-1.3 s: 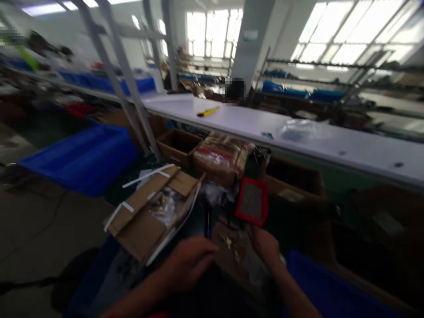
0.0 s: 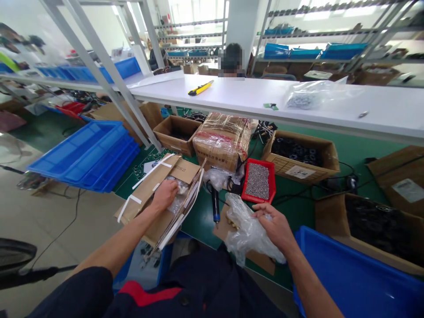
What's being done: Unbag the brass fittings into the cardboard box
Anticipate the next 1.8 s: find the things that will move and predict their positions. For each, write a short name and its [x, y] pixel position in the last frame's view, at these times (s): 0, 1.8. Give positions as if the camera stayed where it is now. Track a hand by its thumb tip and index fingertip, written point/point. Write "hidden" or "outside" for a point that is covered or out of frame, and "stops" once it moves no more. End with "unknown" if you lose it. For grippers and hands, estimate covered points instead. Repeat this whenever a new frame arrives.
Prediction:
empty clear plastic bag: [248, 231] [257, 248]
left hand: [177, 189]/[177, 191] [242, 231]/[241, 233]
right hand: [259, 215]/[254, 207] [258, 227]/[264, 235]

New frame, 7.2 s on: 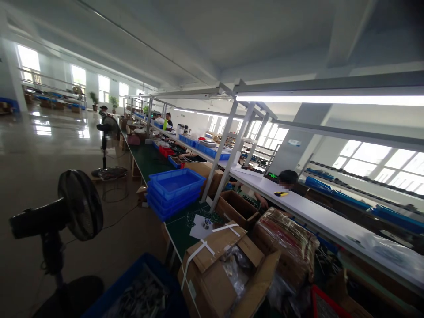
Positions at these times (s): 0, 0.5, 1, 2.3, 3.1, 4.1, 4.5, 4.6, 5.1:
empty clear plastic bag: hidden hidden outside outside [264, 314] hidden hidden hidden hidden
cardboard box with open flaps: [225, 276] [225, 276] [225, 276] [225, 276] [225, 276] [225, 276] [236, 270] [237, 269] [233, 271]
clear plastic fittings bag: [236, 268] [236, 268] [236, 268] [236, 268] [236, 268] [236, 268] [236, 268] [236, 268] [248, 250]

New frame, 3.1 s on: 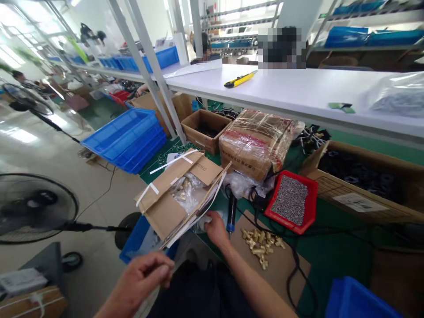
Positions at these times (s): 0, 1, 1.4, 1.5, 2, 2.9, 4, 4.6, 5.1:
clear plastic fittings bag: [188, 191] [188, 191] [188, 191] [188, 191] [193, 176] [195, 181] [198, 183] [197, 186] [191, 182]
left hand: [168, 263]/[173, 266] [147, 174]/[151, 173] [165, 164]/[169, 157] [178, 173]/[183, 164] [184, 170]/[185, 164] [178, 181]/[179, 180] [183, 187]/[187, 181] [170, 182]/[170, 188] [164, 166]/[155, 177]
right hand: [209, 225]/[207, 214] [193, 187]/[193, 177] [205, 170]/[207, 159] [201, 177]/[204, 164] [202, 157]/[201, 162] [207, 175]/[206, 175] [197, 177]/[197, 173] [206, 189]/[211, 178] [206, 170]/[206, 165]

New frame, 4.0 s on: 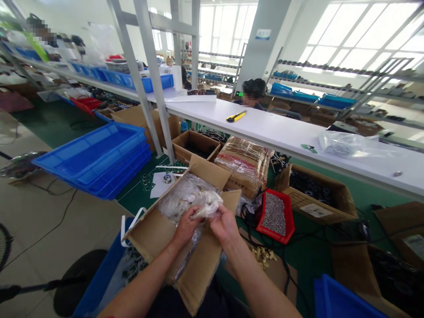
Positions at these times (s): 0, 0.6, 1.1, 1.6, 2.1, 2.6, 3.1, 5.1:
clear plastic fittings bag: [204, 208] [201, 211] [200, 206] [188, 218] [206, 203] [203, 211] [201, 201] [200, 216]
left hand: [203, 216]/[202, 208] [189, 212]/[186, 218] [197, 199]/[185, 210] [185, 208]/[180, 209] [218, 209]/[213, 202] [214, 211]/[203, 197] [200, 193]/[195, 197] [205, 204]/[200, 213]
right hand: [215, 204]/[216, 200] [221, 215]/[223, 202] [218, 195]/[216, 190] [208, 201]/[211, 200] [217, 180]/[216, 185] [213, 193]/[214, 191] [217, 194]/[217, 185] [211, 201]/[210, 200]

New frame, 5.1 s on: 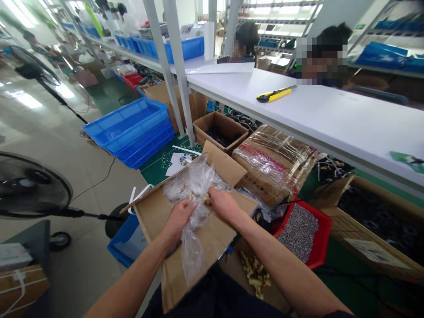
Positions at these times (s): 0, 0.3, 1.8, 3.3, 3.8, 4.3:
clear plastic fittings bag: [197, 208] [197, 204] [222, 190] [212, 203] [194, 249] hidden
clear plastic fittings bag: [176, 187] [176, 187] [176, 187] [176, 187] [176, 187] [187, 200]
left hand: [198, 200]/[193, 207] [198, 198]/[196, 199] [203, 191]/[201, 192] [219, 240]/[212, 223] unknown
right hand: [211, 197]/[210, 195] [212, 193]/[213, 195] [234, 176]/[230, 180] [213, 188]/[211, 191] [207, 190]/[208, 191] unknown

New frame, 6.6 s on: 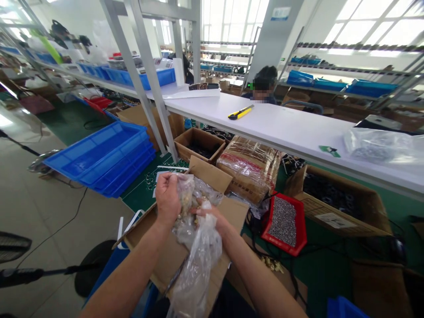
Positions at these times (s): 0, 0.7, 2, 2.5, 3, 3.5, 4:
clear plastic fittings bag: [199, 261] [199, 236] hidden [187, 257] [193, 241] [183, 222] [194, 222]
left hand: [175, 176]/[177, 177] [181, 217]/[180, 206] [184, 215]/[177, 216] [184, 217]/[183, 219] [191, 225]/[189, 225] [184, 208]/[178, 213] [192, 229]/[192, 227]
right hand: [200, 212]/[198, 204] [207, 199]/[202, 198] unknown

